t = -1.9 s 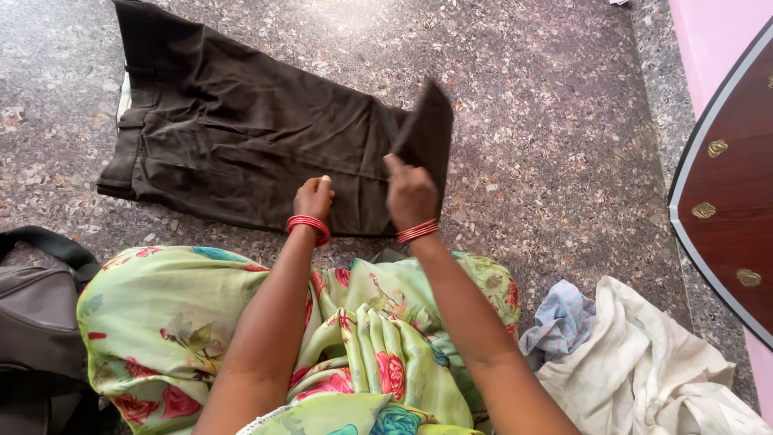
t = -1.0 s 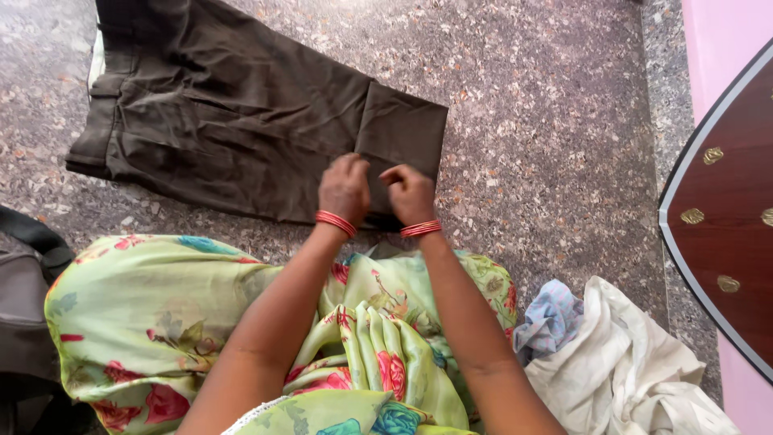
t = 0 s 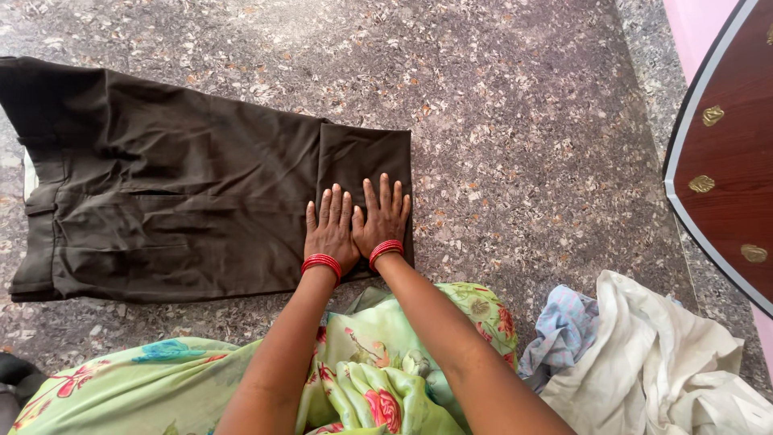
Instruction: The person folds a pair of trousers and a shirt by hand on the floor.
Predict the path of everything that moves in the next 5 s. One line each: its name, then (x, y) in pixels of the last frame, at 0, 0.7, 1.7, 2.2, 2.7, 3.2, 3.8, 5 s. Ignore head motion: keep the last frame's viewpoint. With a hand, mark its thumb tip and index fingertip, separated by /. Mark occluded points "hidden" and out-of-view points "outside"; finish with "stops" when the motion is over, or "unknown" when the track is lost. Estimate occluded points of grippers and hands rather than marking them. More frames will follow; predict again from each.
dark brown trousers: (199, 187) (201, 189) (201, 189) (201, 189) (201, 189) (231, 193) (232, 220) (195, 218)
left hand: (351, 230)/(344, 191) (350, 231)/(343, 193) (378, 245)/(340, 192) (380, 240)/(338, 186) (363, 228)/(329, 185) (316, 277)/(285, 243) (287, 232)/(287, 226) (259, 244)/(218, 218)
right hand: (358, 208)/(367, 178) (358, 207)/(368, 177) (336, 194)/(339, 165) (336, 147)/(352, 114) (390, 233)/(417, 203) (425, 202)/(447, 194) (358, 184)/(365, 172) (324, 274)/(318, 246)

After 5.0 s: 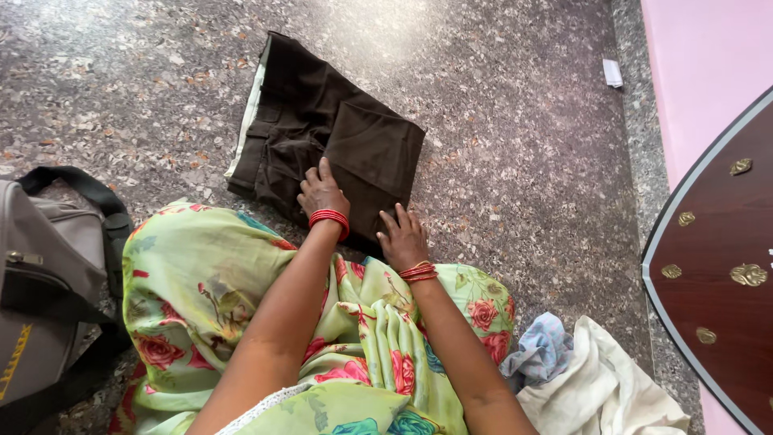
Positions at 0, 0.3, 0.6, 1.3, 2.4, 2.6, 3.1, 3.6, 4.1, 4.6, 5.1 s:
dark brown trousers: (326, 143) (331, 143) (331, 144) (340, 147) (386, 165) (386, 165) (386, 165) (386, 165) (386, 165) (372, 167) (423, 196)
left hand: (340, 193)/(323, 160) (339, 184)/(313, 164) (344, 183)/(328, 178) (355, 181)/(349, 181) (391, 187)/(375, 157) (382, 193)/(362, 162) (380, 192)/(360, 161) (351, 168)/(328, 154) (274, 159)/(245, 144) (251, 158)/(238, 201) (399, 252)/(423, 227)
right hand: (379, 236)/(384, 212) (381, 236)/(390, 213) (385, 224)/(395, 208) (408, 210)/(413, 208) (495, 221)/(518, 217) (423, 220)/(450, 198) (451, 231)/(451, 203) (410, 237)/(433, 201) (411, 221)/(432, 196) (398, 241)/(418, 206) (450, 209)/(444, 206)

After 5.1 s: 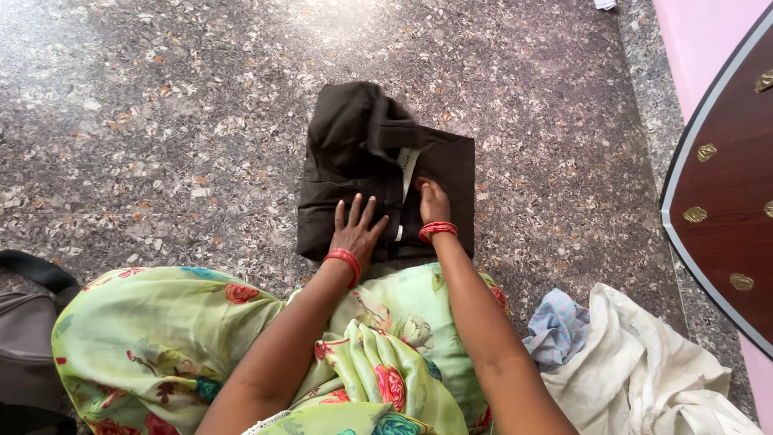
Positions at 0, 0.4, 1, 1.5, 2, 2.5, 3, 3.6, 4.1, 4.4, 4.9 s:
dark brown trousers: (380, 179) (385, 176) (353, 159) (349, 165) (350, 169) (368, 169) (368, 170) (375, 178) (367, 179) (379, 179) (376, 181)
left hand: (369, 243)/(389, 212) (348, 243)/(366, 198) (337, 238)/(322, 184) (340, 228)/(348, 195) (333, 208)/(313, 172) (327, 200)/(329, 201) (294, 183)/(299, 175) (336, 197)/(330, 195) (334, 183)/(305, 171) (320, 188)/(319, 190) (330, 177)/(307, 178)
right hand: (420, 182)/(415, 178) (392, 195)/(425, 175) (386, 218)/(401, 181) (396, 194)/(389, 175) (351, 229)/(356, 188) (428, 183)/(429, 148) (309, 175)/(320, 162) (304, 180)/(318, 168) (327, 162)/(336, 161) (339, 158)/(349, 124) (417, 161)/(437, 161)

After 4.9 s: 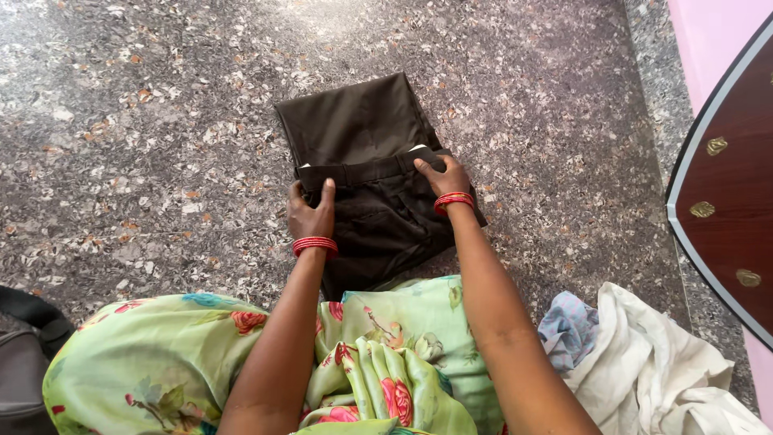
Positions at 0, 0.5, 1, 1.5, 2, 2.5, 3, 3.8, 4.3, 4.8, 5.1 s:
dark brown trousers: (374, 187) (369, 184) (372, 184) (375, 181) (370, 183) (370, 183) (370, 183) (380, 207) (370, 220) (366, 206) (318, 190)
left hand: (327, 185)/(302, 186) (308, 183)/(313, 208) (322, 180)/(326, 178) (354, 181)/(354, 155) (361, 194)/(344, 190) (389, 213)/(373, 175) (391, 224)/(372, 183) (372, 227)/(362, 203) (340, 243)/(330, 214) (344, 273)/(325, 215) (355, 274)/(298, 238)
right hand: (416, 163)/(436, 161) (428, 161)/(438, 152) (426, 160)/(441, 153) (399, 154)/(417, 136) (386, 173)/(405, 150) (383, 173)/(409, 145) (350, 119)/(327, 69) (412, 241)/(404, 235) (406, 260)/(393, 240) (374, 233)/(381, 213) (362, 226)/(352, 188)

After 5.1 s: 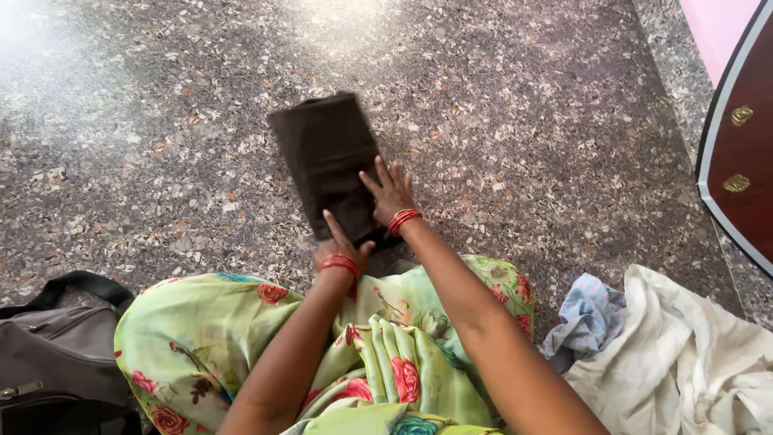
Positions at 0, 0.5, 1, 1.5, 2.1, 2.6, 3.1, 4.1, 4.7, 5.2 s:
dark brown trousers: (336, 169) (326, 188) (320, 181) (343, 195) (343, 198) (348, 200) (346, 201) (350, 202) (347, 214) (349, 218)
left hand: (372, 246)/(321, 214) (309, 175)/(292, 143) (312, 173)/(275, 140) (302, 172)/(259, 165) (296, 173)/(245, 183) (281, 175)/(267, 185) (314, 185)/(297, 157) (297, 178)/(271, 161) (301, 196)/(292, 214) (304, 210)/(291, 217)
right hand: (378, 203)/(367, 168) (317, 224)/(325, 194) (339, 191)/(367, 155) (386, 171)/(405, 147) (403, 164)/(432, 155) (414, 167)/(418, 173) (317, 193)/(323, 162) (399, 183)/(425, 160) (404, 211)/(433, 201) (402, 214)/(417, 213)

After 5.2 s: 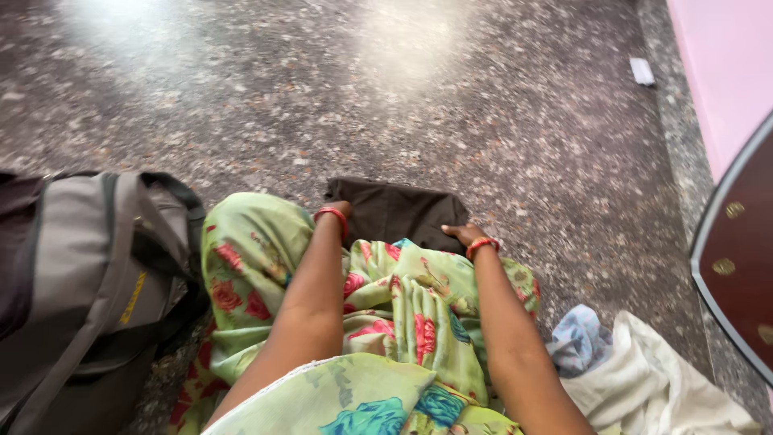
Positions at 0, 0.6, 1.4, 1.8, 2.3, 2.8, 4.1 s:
dark brown trousers: (394, 217) (421, 168) outside (25, 266) (21, 276) (27, 298) (13, 244)
left hand: (357, 201)/(341, 206) (366, 152)/(351, 143) outside outside outside outside (88, 313)/(12, 316)
right hand: (439, 226)/(449, 233) (471, 194)/(479, 181) (120, 89)/(129, 67) (93, 143)/(95, 122) (108, 146)/(112, 112) (6, 303)/outside (179, 219)/(150, 167)

